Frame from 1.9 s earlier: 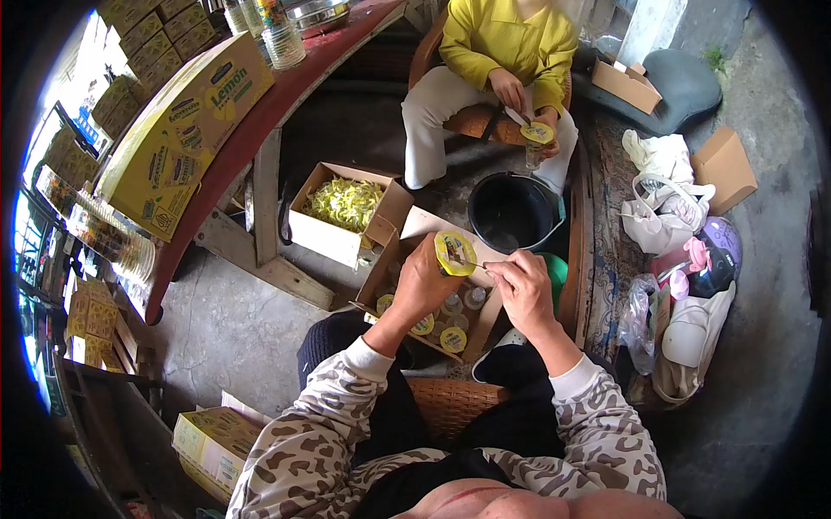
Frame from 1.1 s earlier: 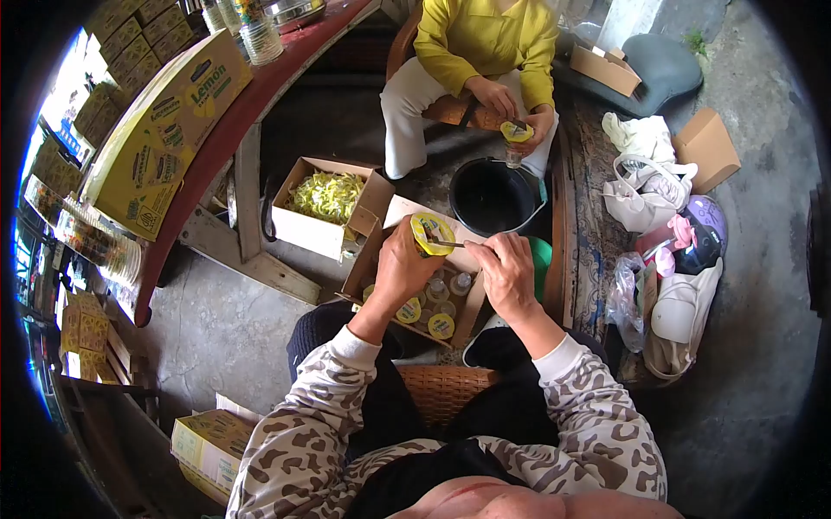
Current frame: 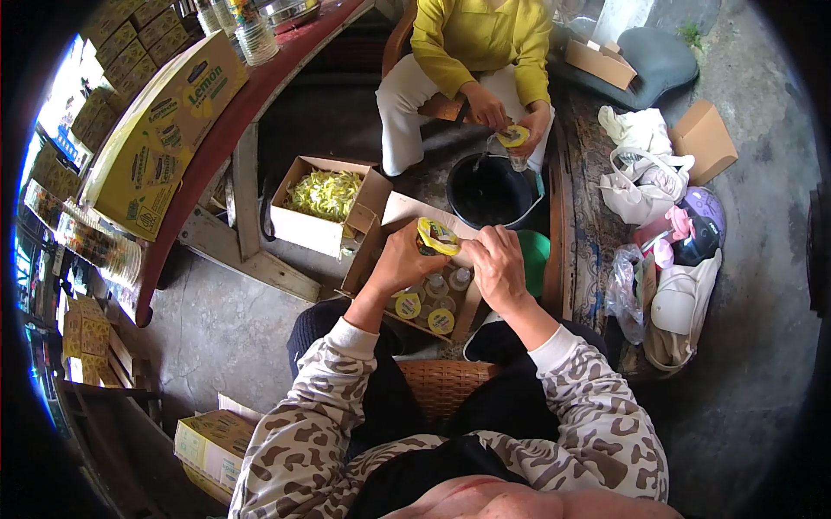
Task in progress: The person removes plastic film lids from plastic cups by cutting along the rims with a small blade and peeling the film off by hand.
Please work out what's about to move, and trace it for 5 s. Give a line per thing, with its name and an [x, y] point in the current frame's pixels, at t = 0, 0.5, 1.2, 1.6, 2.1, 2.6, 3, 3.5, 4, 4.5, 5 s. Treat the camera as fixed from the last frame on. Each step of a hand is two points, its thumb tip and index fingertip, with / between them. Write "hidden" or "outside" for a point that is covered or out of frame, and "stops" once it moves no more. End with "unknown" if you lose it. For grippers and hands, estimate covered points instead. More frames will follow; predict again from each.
left hand: [447, 256]/[433, 236] [448, 261]/[441, 240] [453, 257]/[440, 232] [453, 257]/[436, 227] [451, 267]/[450, 249] [450, 262]/[451, 242] [452, 261]/[451, 238] [450, 253]/[437, 216] [455, 261]/[442, 230] [451, 261]/[446, 239] [452, 255]/[443, 229]
right hand: [471, 253]/[465, 243] [473, 248]/[468, 241] [482, 243]/[474, 237] [478, 248]/[469, 239] [472, 252]/[467, 244] [482, 250]/[475, 240] [486, 241]/[483, 236] [487, 243]/[483, 235] [474, 248]/[470, 240] [474, 247]/[468, 238] [483, 239]/[477, 236]

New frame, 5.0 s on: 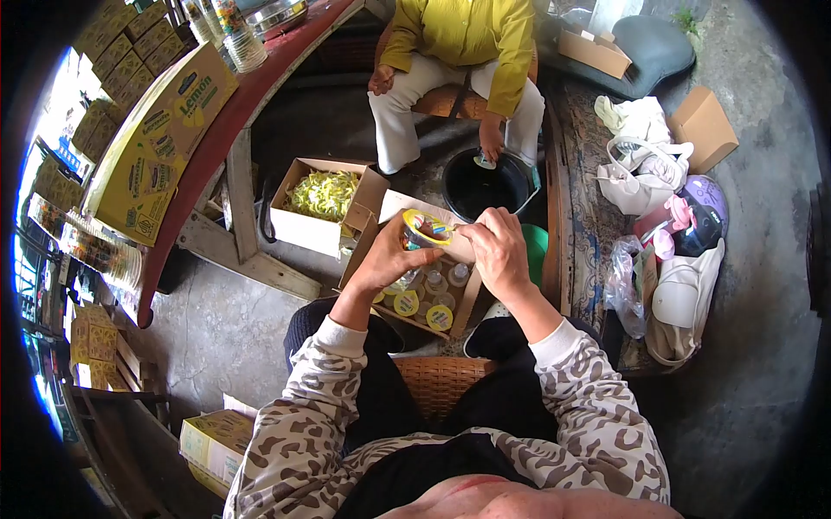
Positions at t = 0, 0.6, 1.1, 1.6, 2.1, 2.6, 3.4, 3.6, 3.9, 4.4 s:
left hand: [437, 251]/[430, 225] [442, 262]/[437, 237] [440, 266]/[438, 245] [437, 256]/[424, 226] [431, 251]/[414, 223] [434, 255]/[425, 235] [434, 255]/[425, 221] [436, 264]/[434, 233] [439, 262]/[428, 224] [434, 256]/[426, 227]

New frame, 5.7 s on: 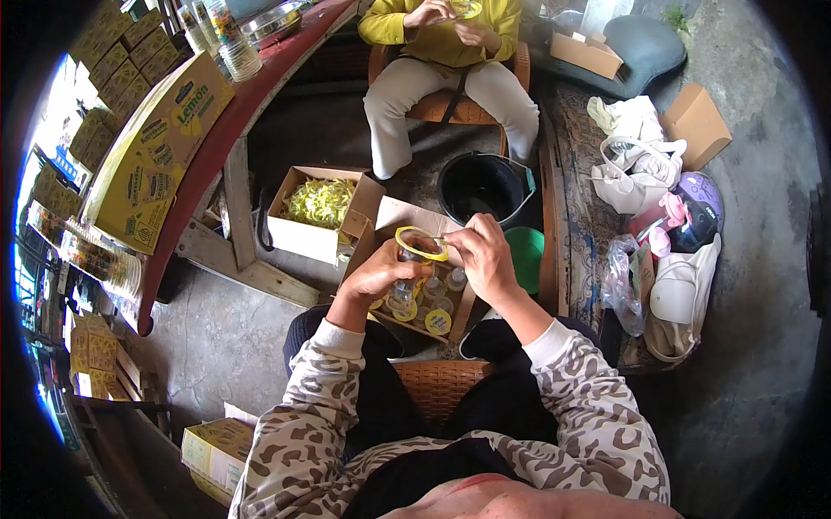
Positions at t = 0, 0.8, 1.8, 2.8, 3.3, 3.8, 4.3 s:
clear plastic cup with yellow film lid: [417, 254] [408, 238] [374, 203] [371, 196] [404, 217] [420, 221] [424, 206]
small metal blade: [436, 239] [452, 212] hidden hidden hidden hidden hidden
left hand: [425, 269]/[432, 245] [434, 255]/[409, 212] [394, 213]/[375, 194] [387, 213]/[366, 180] [417, 234]/[406, 191] [435, 245]/[423, 202] [435, 244]/[384, 185]
right hand: [454, 245]/[449, 241] [466, 226]/[469, 221] [571, 211]/[577, 206] [587, 216]/[600, 209] [457, 210]/[455, 198] [458, 224]/[459, 200] [430, 244]/[436, 223]

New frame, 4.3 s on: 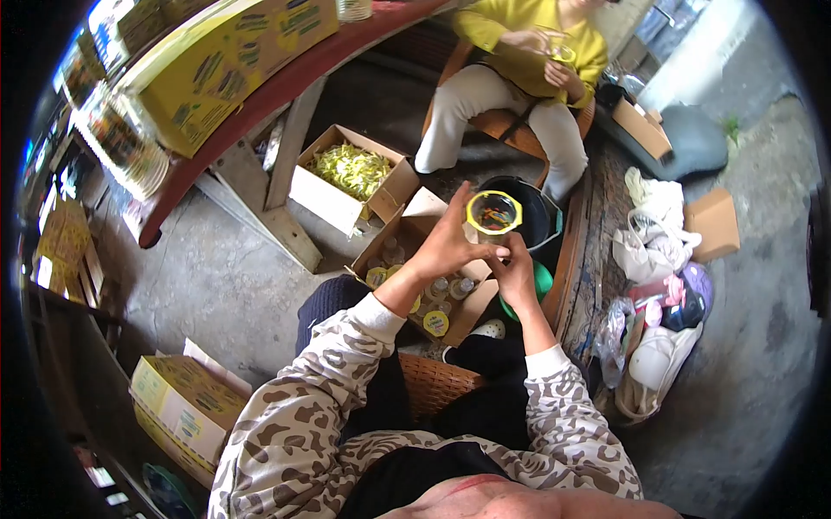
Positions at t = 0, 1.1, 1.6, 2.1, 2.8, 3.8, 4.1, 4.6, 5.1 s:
clear plastic cup with yellow film lid: [493, 217] [371, 173] [367, 183] [470, 191] [496, 240] [491, 232] [489, 224] [493, 232] [505, 251]
left hand: [501, 255]/[463, 183] [432, 199]/[410, 149] [445, 205]/[432, 168] [460, 195]/[399, 146] [496, 262]/[502, 215] [493, 254]/[494, 215] [498, 249]/[492, 212] [496, 255]/[502, 222] [502, 273]/[506, 264]
right hand: [483, 252]/[494, 235] [368, 193]/[380, 190] [371, 193]/[380, 194] [468, 217]/[473, 195] [494, 249]/[504, 224] [601, 293]/[602, 290] [582, 273]/[592, 271] [525, 252]/[529, 248] [532, 252]/[539, 248]

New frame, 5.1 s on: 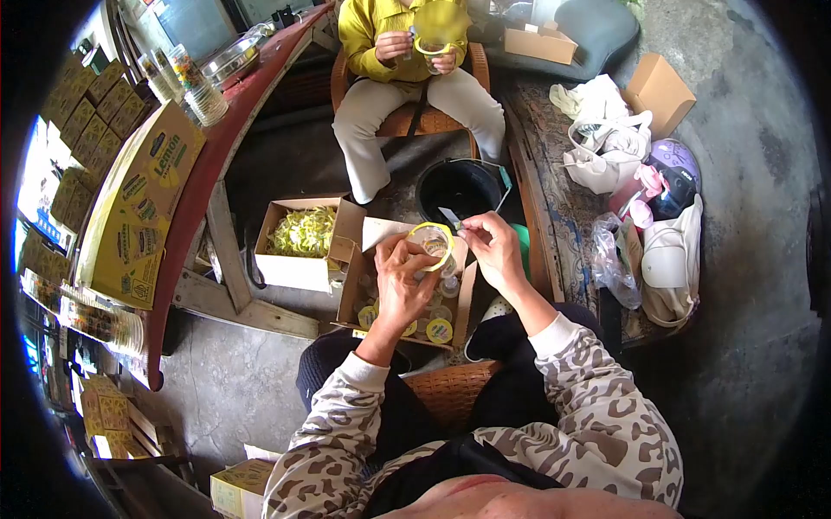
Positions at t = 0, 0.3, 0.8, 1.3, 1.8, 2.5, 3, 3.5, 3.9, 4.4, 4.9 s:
small metal blade: [451, 217] [440, 228] [435, 239] [442, 239] [435, 239] [442, 241] [441, 240] [429, 243] [437, 248] [431, 241] [440, 252]
left hand: [440, 270]/[438, 260] [435, 261]/[430, 254] [430, 257]/[423, 250] [447, 275]/[445, 265] [431, 263]/[427, 256] [430, 259]/[425, 261] [432, 262]/[429, 259] [427, 263]/[425, 257] [435, 265]/[429, 263] stops
right hand: [463, 233]/[466, 226] [458, 240]/[459, 234] [450, 252]/[451, 244] [454, 249]/[453, 242] [450, 251]/[449, 245] [445, 261]/[444, 250] [450, 250]/[450, 246] [445, 258]/[444, 253] stops

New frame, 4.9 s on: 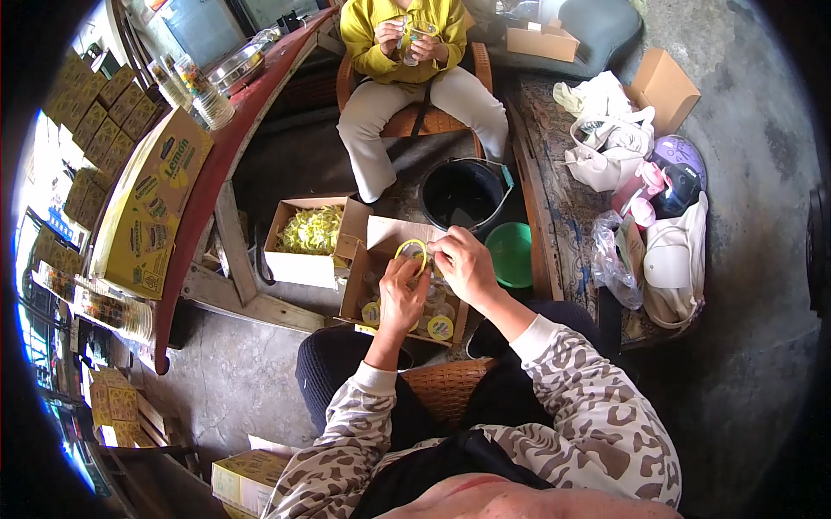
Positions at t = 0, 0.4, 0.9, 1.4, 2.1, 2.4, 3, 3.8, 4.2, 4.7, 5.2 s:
clear plastic cup with yellow film lid: [413, 257] [407, 253] [389, 254] [379, 255] [382, 262] [381, 264] [392, 264] [384, 267] [383, 263] [392, 267] [393, 274]
small metal blade: [430, 248] [427, 240] [428, 239] [402, 259] [398, 271] [396, 275] [402, 262] [402, 265] [409, 256] stops
left hand: [426, 270]/[422, 262] [421, 269]/[415, 260] [403, 265]/[370, 237] [396, 267]/[364, 241] [384, 269]/[365, 251] [387, 270]/[368, 255] [409, 277]/[387, 256] [402, 280]/[386, 259] [401, 276]/[381, 254] [409, 282]/[396, 260] [407, 285]/[406, 269]
right hand: [437, 253]/[438, 250] [440, 248]/[439, 242] [439, 243]/[438, 238] [428, 263]/[414, 256] [416, 274]/[406, 270] [414, 275]/[406, 271] [425, 265]/[417, 262] [425, 266]/[415, 262] [429, 259]/[423, 256] [426, 265]/[415, 260] [427, 264]/[418, 261]

